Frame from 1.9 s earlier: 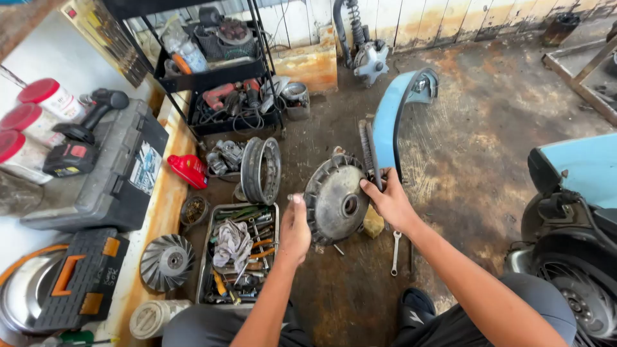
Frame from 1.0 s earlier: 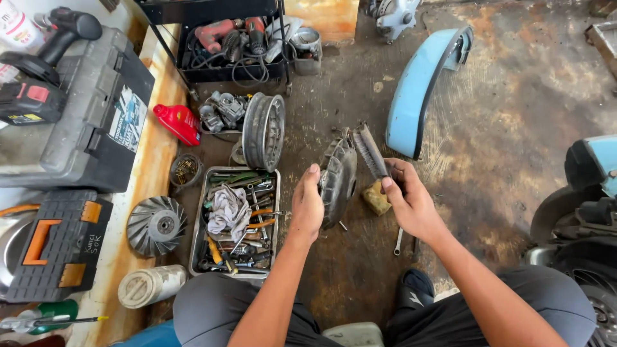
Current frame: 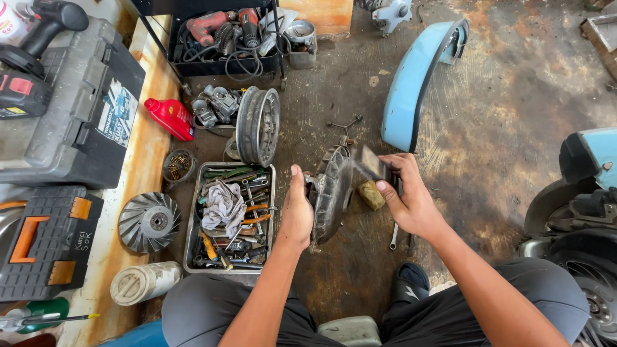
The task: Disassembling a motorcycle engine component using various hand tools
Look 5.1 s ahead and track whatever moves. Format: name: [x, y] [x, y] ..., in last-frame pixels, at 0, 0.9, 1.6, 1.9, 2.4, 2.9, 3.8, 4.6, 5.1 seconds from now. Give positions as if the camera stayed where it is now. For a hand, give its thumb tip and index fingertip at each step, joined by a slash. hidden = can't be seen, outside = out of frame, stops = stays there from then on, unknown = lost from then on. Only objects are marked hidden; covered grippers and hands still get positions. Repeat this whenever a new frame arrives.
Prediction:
round finned metal hub cover: [332, 194] [338, 194] [339, 193] [340, 194] [343, 196] [348, 201] [351, 208] [354, 213] [354, 213]
wooden-handled wire brush: [377, 170] [375, 170] [381, 167] [382, 164] [381, 175] [385, 180] [382, 179] stops
left hand: [296, 162]/[304, 168] [310, 174]/[322, 176] [316, 175]/[327, 179] [317, 178]/[327, 179] [323, 177]/[333, 174] [330, 187]/[341, 179] [334, 186]/[345, 180] [335, 188]/[343, 186] [334, 187]/[344, 181]
right hand: [381, 181]/[381, 160] [382, 183]/[379, 163] [387, 172]/[385, 163] [388, 171]/[386, 161] [373, 194]/[374, 171] [365, 199]/[363, 175] [364, 197]/[365, 175] stops

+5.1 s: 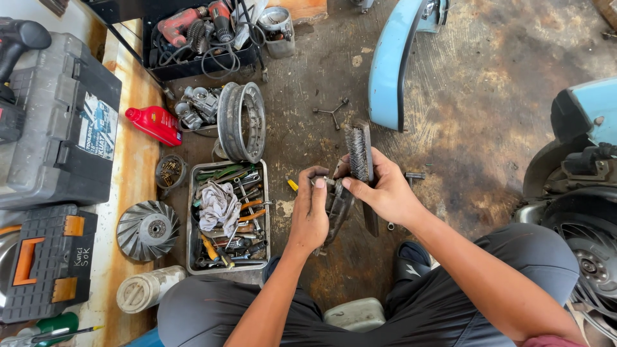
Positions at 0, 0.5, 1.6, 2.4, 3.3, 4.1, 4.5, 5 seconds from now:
wooden-handled wire brush: [362, 162] [362, 162] [358, 162] [351, 166] [349, 166] [347, 166] stops
left hand: [314, 180]/[325, 172] [315, 180]/[327, 175] [317, 183]/[330, 174] [335, 198]/[333, 181] [343, 210]/[329, 184] [343, 207]/[331, 190] stops
right hand: [346, 181]/[345, 159] [345, 181]/[344, 160] [347, 181]/[344, 163] [342, 193]/[343, 169] [338, 187]/[348, 164] [340, 190]/[345, 171] [343, 191]/[348, 180] [339, 189]/[345, 173]

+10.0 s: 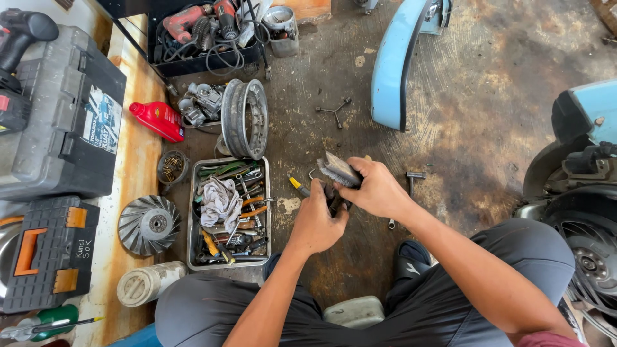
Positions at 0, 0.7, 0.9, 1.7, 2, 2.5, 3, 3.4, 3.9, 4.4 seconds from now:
round finned metal hub cover: [335, 200] [335, 198] [336, 200] [312, 171] [319, 184] [341, 195] [347, 208] [343, 208] stops
wooden-handled wire brush: [342, 172] [344, 170] [345, 165] [369, 208] [379, 154] [388, 142] [367, 159] [364, 159] stops
left hand: [341, 206]/[332, 197] [337, 204]/[329, 197] [337, 203]/[329, 197] [304, 196]/[297, 165] [302, 187]/[298, 156] [321, 182]/[321, 163] [338, 203]/[337, 184] [329, 198]/[330, 183] [328, 198]/[330, 182] [332, 196]/[329, 177]
right hand: [340, 193]/[345, 178] [337, 190]/[344, 178] [337, 183]/[342, 176] [355, 205]/[360, 194] [372, 153]/[381, 151] [383, 152]/[389, 124] [370, 162]/[357, 152] [369, 165]/[354, 155] [358, 168]/[355, 159] [359, 166]/[356, 162]

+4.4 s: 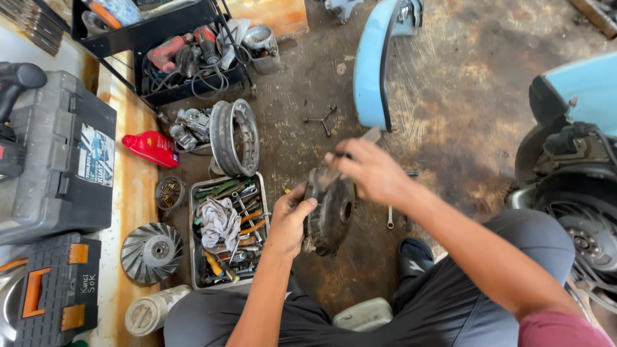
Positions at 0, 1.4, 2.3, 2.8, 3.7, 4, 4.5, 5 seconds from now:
round finned metal hub cover: [330, 207] [324, 205] [315, 197] [309, 189] [310, 184] [310, 186] stops
wooden-handled wire brush: [342, 162] [340, 163] [336, 171] [335, 177] [334, 193] [341, 180] [340, 184] [343, 176]
left hand: [318, 199]/[314, 182] [314, 202]/[316, 183] [305, 202]/[303, 182] [301, 199]/[297, 174] [299, 199]/[294, 171] [301, 200]/[297, 173] [300, 199]/[296, 176] [302, 207]/[300, 181]
right hand: [340, 168]/[337, 164] [341, 165]/[342, 156] [336, 179]/[338, 165] [338, 190]/[338, 174] [336, 206]/[337, 186] [341, 193]/[345, 175] [341, 197]/[347, 178] [342, 191]/[346, 172]

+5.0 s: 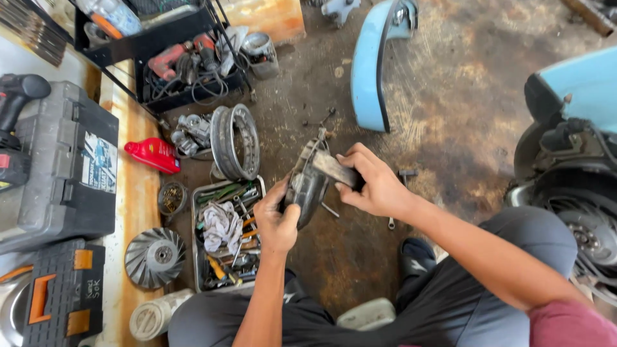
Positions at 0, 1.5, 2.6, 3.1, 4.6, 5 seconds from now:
left hand: [299, 203]/[296, 178] [295, 193]/[291, 171] [295, 195]/[292, 170] [290, 191]/[289, 172] [296, 183]/[303, 177] [289, 185]/[298, 179]

